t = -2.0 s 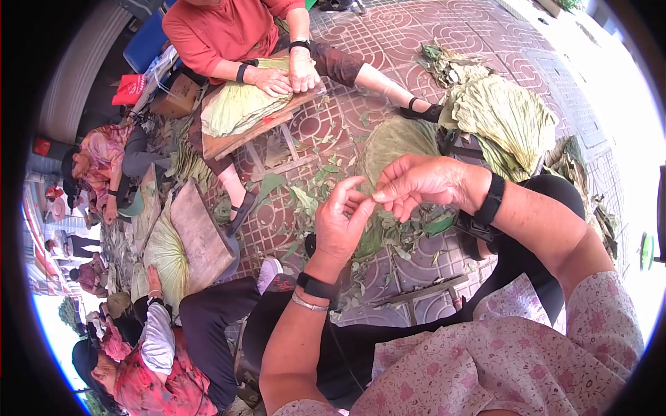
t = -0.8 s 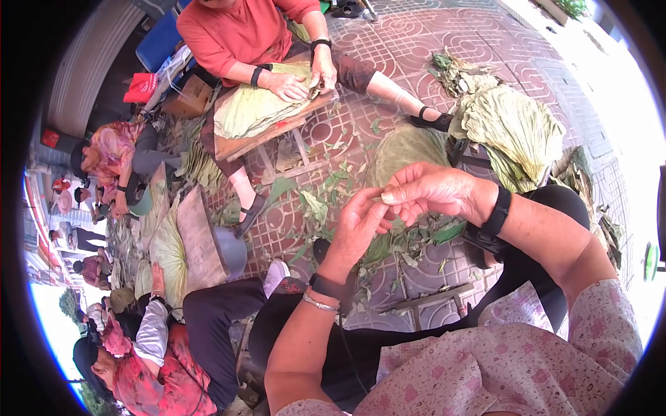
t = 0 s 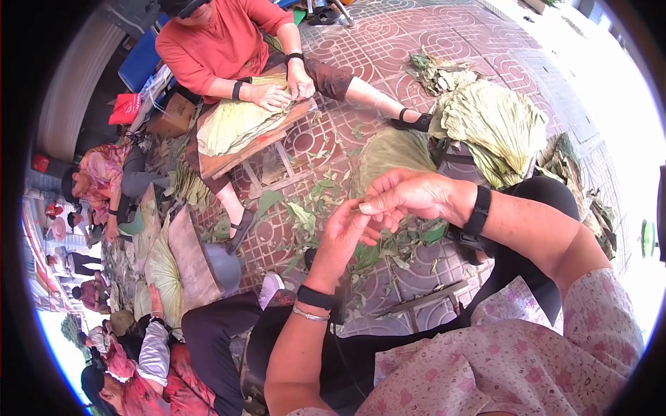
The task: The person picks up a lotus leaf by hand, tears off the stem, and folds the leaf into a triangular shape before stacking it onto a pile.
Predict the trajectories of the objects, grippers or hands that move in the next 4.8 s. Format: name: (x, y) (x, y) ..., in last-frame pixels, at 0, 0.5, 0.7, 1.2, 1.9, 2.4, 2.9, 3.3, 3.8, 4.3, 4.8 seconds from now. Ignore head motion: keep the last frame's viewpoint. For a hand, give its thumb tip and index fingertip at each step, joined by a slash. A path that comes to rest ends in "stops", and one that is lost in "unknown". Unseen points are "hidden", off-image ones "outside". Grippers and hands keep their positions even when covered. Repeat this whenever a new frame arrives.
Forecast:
folded lotus leaf: (393, 153) (393, 153) (393, 153) (393, 153) (393, 153) (393, 153) (391, 160) (391, 162) (390, 160) (370, 161) (402, 210)
left hand: (366, 208)/(372, 204) (359, 206)/(358, 196) (360, 208)/(356, 197) (366, 225)/(356, 211) (357, 214)/(354, 208) (358, 215)/(358, 211) (359, 217)/(359, 212) (361, 216)/(360, 212) (362, 214)/(362, 210) (376, 207)/(347, 178) (373, 201)/(368, 194)
right hand: (363, 206)/(369, 214) (366, 194)/(364, 203) (367, 200)/(366, 206) (370, 226)/(376, 225) (440, 176)/(443, 176) (433, 174)/(434, 171) (428, 173)/(432, 169) (424, 169)/(429, 171) (408, 164)/(411, 164) (373, 159)/(376, 159) (389, 187)/(389, 181)

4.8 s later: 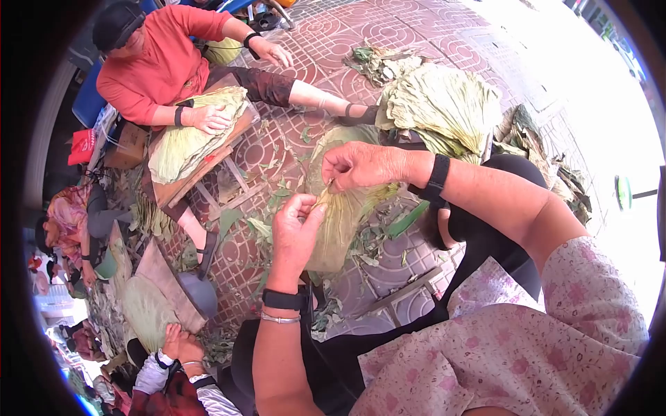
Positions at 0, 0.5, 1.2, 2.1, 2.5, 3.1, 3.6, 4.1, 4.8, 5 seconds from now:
folded lotus leaf: (337, 222) (345, 211) (327, 212) (319, 227) (331, 230) (328, 232) (331, 231) (299, 237) (328, 213) (320, 214)
left hand: (320, 208)/(315, 201) (313, 220)/(306, 232) (297, 216)/(293, 205) (312, 211)/(311, 203) (314, 212)/(316, 203) (314, 212)/(314, 203) (308, 210)/(310, 203) (263, 206)/(267, 202) (293, 208)/(291, 200) (296, 208)/(294, 201)
right hand: (334, 191)/(333, 185) (324, 143)/(323, 142) (327, 179)/(309, 151) (306, 200)/(306, 195) (305, 200)/(309, 200) (305, 197)/(310, 195) (308, 173)/(314, 174) (322, 216)/(319, 207) (305, 194)/(301, 191) (306, 190)/(301, 187)

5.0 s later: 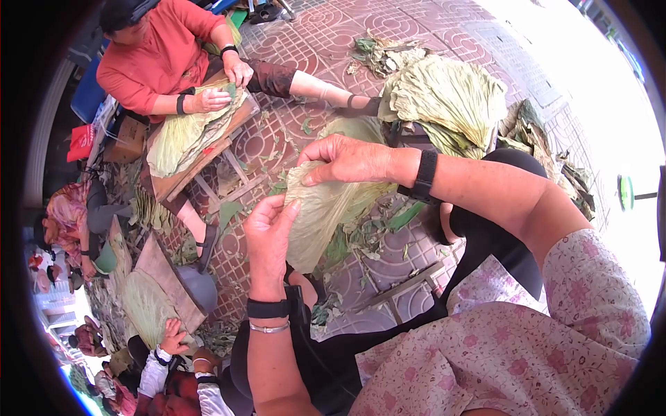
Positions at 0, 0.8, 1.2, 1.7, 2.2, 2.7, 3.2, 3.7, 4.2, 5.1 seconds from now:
folded lotus leaf: (321, 211) (334, 224) (334, 218) (327, 218) (319, 198) (327, 147) (323, 190) (318, 186) (324, 200) (325, 214)
left hand: (295, 202)/(293, 195) (297, 205)/(295, 198) (306, 205)/(302, 203) (301, 207)/(298, 201) (305, 208)/(304, 201) (288, 205)/(290, 206) (277, 194)/(277, 189) (289, 208)/(287, 203) (289, 196)/(286, 188) (287, 196)/(285, 194)
right hand: (306, 184)/(300, 181) (312, 199)/(309, 194) (309, 196)/(307, 186) (306, 179)/(302, 174) (306, 164)/(302, 157) (329, 76)/(327, 72) (318, 111)/(311, 70) (318, 148)/(316, 141) (318, 177)/(318, 171) (324, 179)/(323, 173)

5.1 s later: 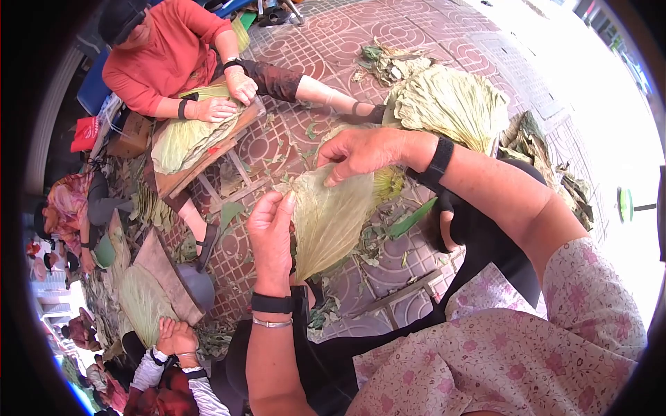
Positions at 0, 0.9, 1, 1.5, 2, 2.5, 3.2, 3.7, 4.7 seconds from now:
folded lotus leaf: (329, 216) (345, 226) (345, 227) (342, 228) (349, 227) (337, 211) (341, 222) (327, 209) (314, 201)
left hand: (292, 198)/(290, 195) (319, 203)/(322, 197) (317, 203)/(321, 197) (315, 203)/(321, 201) (317, 205)/(323, 202) (303, 202)/(307, 193) (317, 209)/(321, 205) (284, 199)/(288, 193) (276, 200)/(275, 192)
right hand: (329, 182)/(328, 176) (309, 190)/(313, 190) (311, 191)/(314, 190) (312, 191)/(311, 187) (317, 163)/(323, 167) (314, 189)/(314, 186) (312, 188)/(314, 189) (317, 177)/(319, 177) (325, 155)/(324, 147)

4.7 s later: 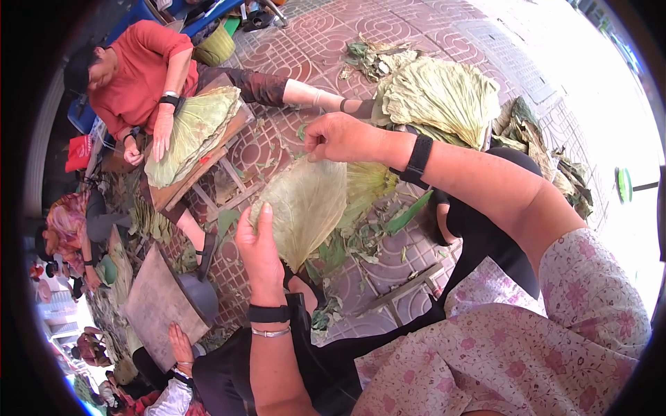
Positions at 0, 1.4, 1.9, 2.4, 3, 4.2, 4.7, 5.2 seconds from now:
folded lotus leaf: (304, 205) (298, 198) (314, 229) (327, 225) (334, 227) (328, 232) stops
left hand: (265, 207)/(265, 198) (241, 201)/(244, 200) (285, 201)/(287, 190) (301, 204)/(307, 196) (305, 204)/(312, 210) (301, 204)/(305, 201) (306, 208)/(305, 198) (309, 210)/(308, 202)
right hand: (312, 158)/(310, 150) (313, 137)/(303, 116) (292, 187)/(296, 187) (297, 193)/(298, 191) (298, 191)/(300, 193) (307, 195)/(308, 187) (302, 193)/(305, 195) (299, 177)/(303, 181)

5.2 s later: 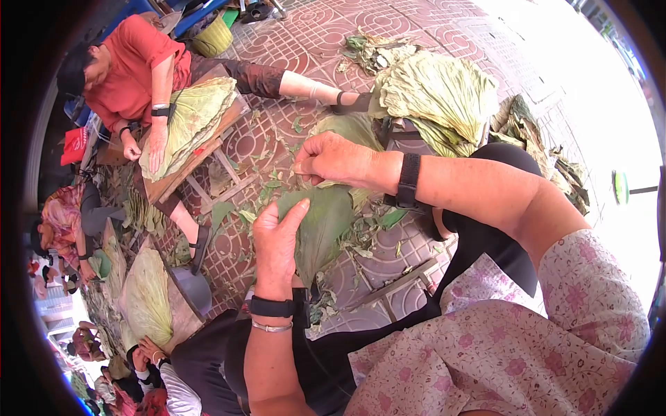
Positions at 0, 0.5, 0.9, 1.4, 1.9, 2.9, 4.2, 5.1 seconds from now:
folded lotus leaf: (321, 224) (307, 224) (307, 225) (314, 223) (308, 226) (336, 230) (311, 214) (300, 194)
left hand: (303, 202)/(302, 194) (281, 200)/(278, 191) (300, 204)/(292, 191) (301, 206)/(296, 194) (300, 206)/(296, 196) (308, 209)/(313, 203) (252, 197)/(261, 197) (210, 189)/(220, 177)
right hand: (294, 169)/(298, 173) (295, 186)/(296, 181) (294, 184)/(296, 181) (297, 158)/(301, 162) (292, 188)/(292, 182) (295, 191)/(299, 194) (297, 176)/(301, 175) (289, 137)/(297, 131)

